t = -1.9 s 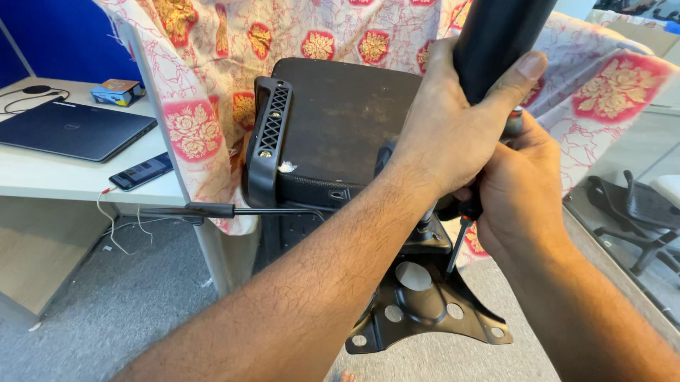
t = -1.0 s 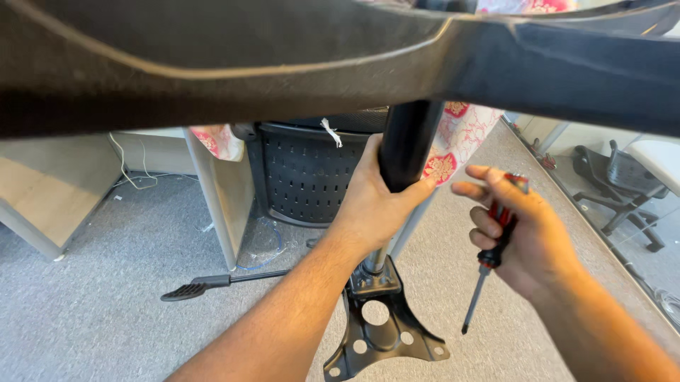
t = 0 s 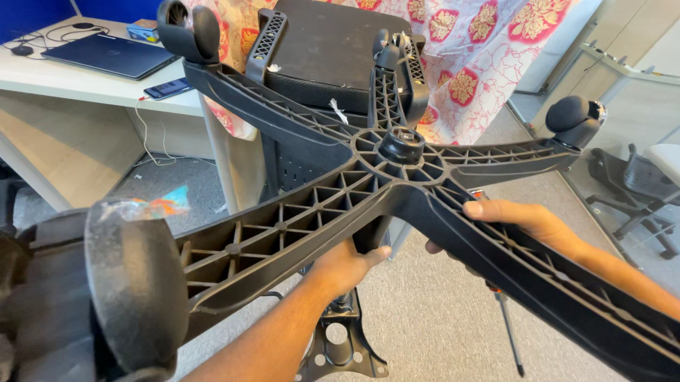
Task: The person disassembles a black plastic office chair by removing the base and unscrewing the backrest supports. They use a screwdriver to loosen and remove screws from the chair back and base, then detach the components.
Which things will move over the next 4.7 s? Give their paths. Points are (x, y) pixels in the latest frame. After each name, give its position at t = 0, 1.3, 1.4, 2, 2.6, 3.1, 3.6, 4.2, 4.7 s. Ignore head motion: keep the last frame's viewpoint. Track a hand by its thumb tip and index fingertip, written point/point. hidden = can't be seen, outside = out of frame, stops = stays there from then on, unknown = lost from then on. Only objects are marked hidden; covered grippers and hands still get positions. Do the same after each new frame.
black five-leg wheeled chair base with column and plate: (397, 164) (353, 279) (353, 281) (346, 298) (347, 305) (348, 294) (340, 276) (330, 216) (330, 216)
red and black screwdriver: (497, 291) (399, 297) (397, 299) (391, 342) (380, 350) (380, 340) (367, 317) (368, 263) (360, 213)
left hand: (392, 252)/(371, 227) (331, 311)/(322, 302) (330, 313)/(322, 302) (326, 326)/(320, 311) (323, 329)/(318, 309) (324, 322)/(320, 296) (318, 304)/(313, 279) (321, 262)/(317, 242) (332, 221)/(328, 219)
right hand: (465, 205)/(437, 239) (378, 304)/(379, 312) (375, 305)/(377, 316) (360, 336)/(370, 322) (354, 349)/(360, 343) (358, 337)/(363, 333) (346, 316)/(348, 295) (341, 250)/(347, 247) (344, 210)/(345, 212)

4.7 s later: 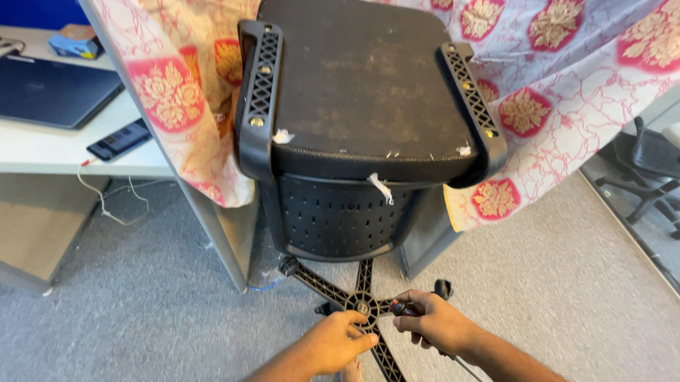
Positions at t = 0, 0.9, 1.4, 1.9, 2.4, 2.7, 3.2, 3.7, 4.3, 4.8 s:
red and black screwdriver: (425, 327) (400, 291) (406, 274) (413, 258) (478, 210) (526, 175) (553, 64) (573, 65) (505, 173) (505, 175)
black chair seat with perforated backrest: (356, 138) (356, 138) (356, 138) (356, 138) (356, 138) (356, 138) (356, 138) (356, 138) (356, 138) (354, 122)
left hand: (373, 341)/(361, 322) (372, 310)/(363, 298) (368, 292)/(359, 284) (403, 245)/(395, 245) (458, 160)/(474, 163) (458, 98)/(458, 96) (473, 102)/(467, 77) (475, 101)/(465, 79) (379, 79)/(370, 63) (230, 123)/(239, 129)
right hand: (395, 324)/(393, 316) (385, 301)/(387, 295) (392, 283)/(394, 275) (403, 262)/(402, 252) (460, 228)/(461, 230) (528, 143)/(521, 149) (593, 29)/(595, 22) (615, 31)/(618, 23) (495, 141)/(486, 143) (494, 182)/(486, 158)

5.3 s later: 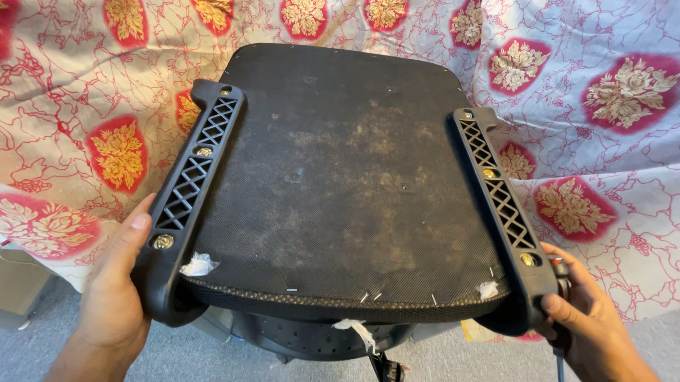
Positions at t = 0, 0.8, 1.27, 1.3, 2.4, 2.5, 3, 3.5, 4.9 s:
red and black screwdriver: (560, 324) (630, 229) (620, 231) (619, 229) (673, 83) (670, 88) (660, 96) outside (579, 174)
black chair seat with perforated backrest: (345, 212) (359, 191) (360, 187) (360, 188) (375, 116) (375, 118) (371, 126) (380, 92) (380, 92)
left hand: (138, 219)/(164, 196) (137, 113)/(149, 57) (175, 95)/(157, 47) (175, 90)/(162, 45) outside outside outside outside (492, 246)/(497, 181)
right hand: (546, 297)/(545, 255) (641, 161)/(624, 161) (639, 151)/(624, 164) (639, 146)/(623, 163) outside outside outside outside outside

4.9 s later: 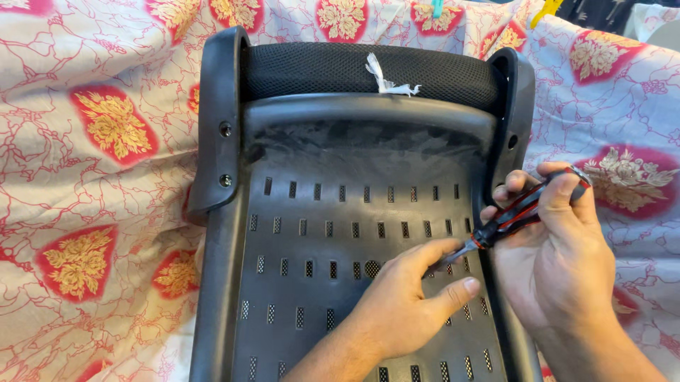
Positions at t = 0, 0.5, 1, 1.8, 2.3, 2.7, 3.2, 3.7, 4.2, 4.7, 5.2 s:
red and black screwdriver: (508, 221) (501, 291) (570, 232) (580, 230) (589, 231) (588, 226) (589, 224) (584, 222) (604, 237) (601, 240) (596, 225)
left hand: (479, 282)/(461, 237) (452, 265)/(449, 255) (500, 278)/(489, 224) (497, 277)/(485, 233) (494, 270)/(483, 232) (499, 275)/(490, 242) (504, 279)/(495, 249) (567, 205)/(584, 227) (573, 212)/(582, 234) (574, 208)/(583, 233) (576, 203)/(583, 225)
right hand: (571, 174)/(550, 168) (516, 318)/(509, 291) (591, 244)/(582, 227) (598, 240)/(600, 227) (613, 237)/(608, 231) (602, 229)/(589, 224) (586, 238)/(581, 211) (582, 223)/(582, 202) (632, 226)/(623, 241) (582, 256)/(577, 253) (598, 231)/(587, 220)

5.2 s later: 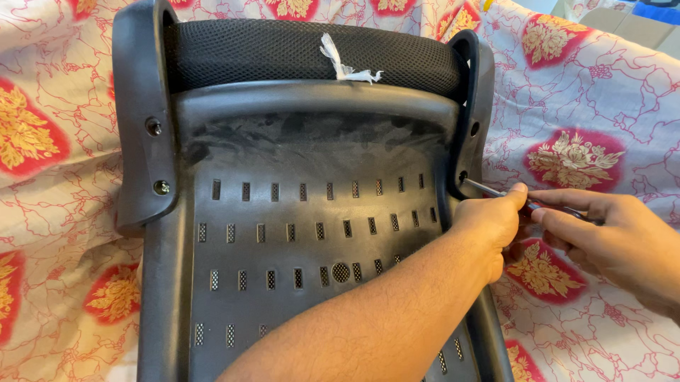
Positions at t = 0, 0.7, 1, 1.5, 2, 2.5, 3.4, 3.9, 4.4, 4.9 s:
red and black screwdriver: (540, 208) (540, 200) (543, 168) (542, 187) (547, 194) (544, 186) (539, 189) (538, 199) (544, 202) (534, 193)
left hand: (523, 186)/(528, 208) (516, 170)/(517, 199) (515, 155)/(532, 182) (509, 169)/(520, 198) (521, 176)/(527, 202) (509, 171)/(522, 193) (511, 163)/(523, 184) (512, 166)/(525, 185) (524, 177)/(525, 189) (508, 167)/(518, 186)
right hand: (542, 214)/(532, 203) (556, 195)/(542, 192) (542, 183)/(536, 160) (573, 167)/(550, 181) (547, 203)/(533, 179) (544, 199)/(533, 182) (543, 201)/(535, 180) (546, 208)/(519, 173) (547, 210)/(533, 189) (546, 210)/(520, 179)

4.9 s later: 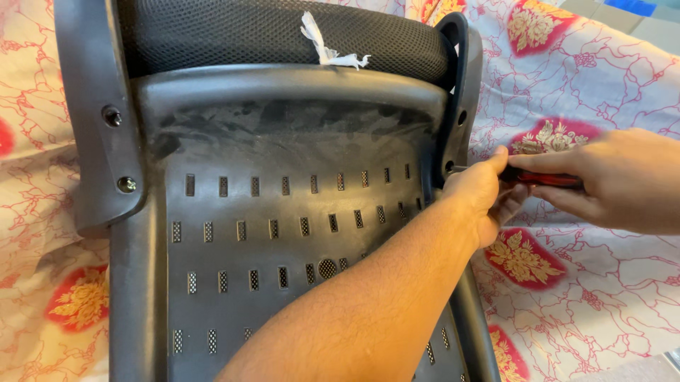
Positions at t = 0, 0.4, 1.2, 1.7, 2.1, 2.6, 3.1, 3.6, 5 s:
red and black screwdriver: (528, 177) (521, 170) (546, 189) (535, 173) (531, 179) (528, 167) stops
left hand: (502, 151)/(512, 170) (495, 155)/(508, 170) (501, 158)/(508, 169) (489, 155)/(503, 159) (488, 160)/(500, 167) (487, 152)/(501, 162) (486, 155)/(498, 162) (482, 156)/(488, 159) (476, 156)/(491, 161)
right hand: (540, 195)/(514, 163) (531, 190)/(517, 163) (546, 202)/(541, 179) (540, 180)/(526, 160) (544, 195)/(530, 164) (542, 182)/(525, 155) (537, 165)/(523, 144) (538, 171)/(522, 150) (554, 185)/(536, 159)

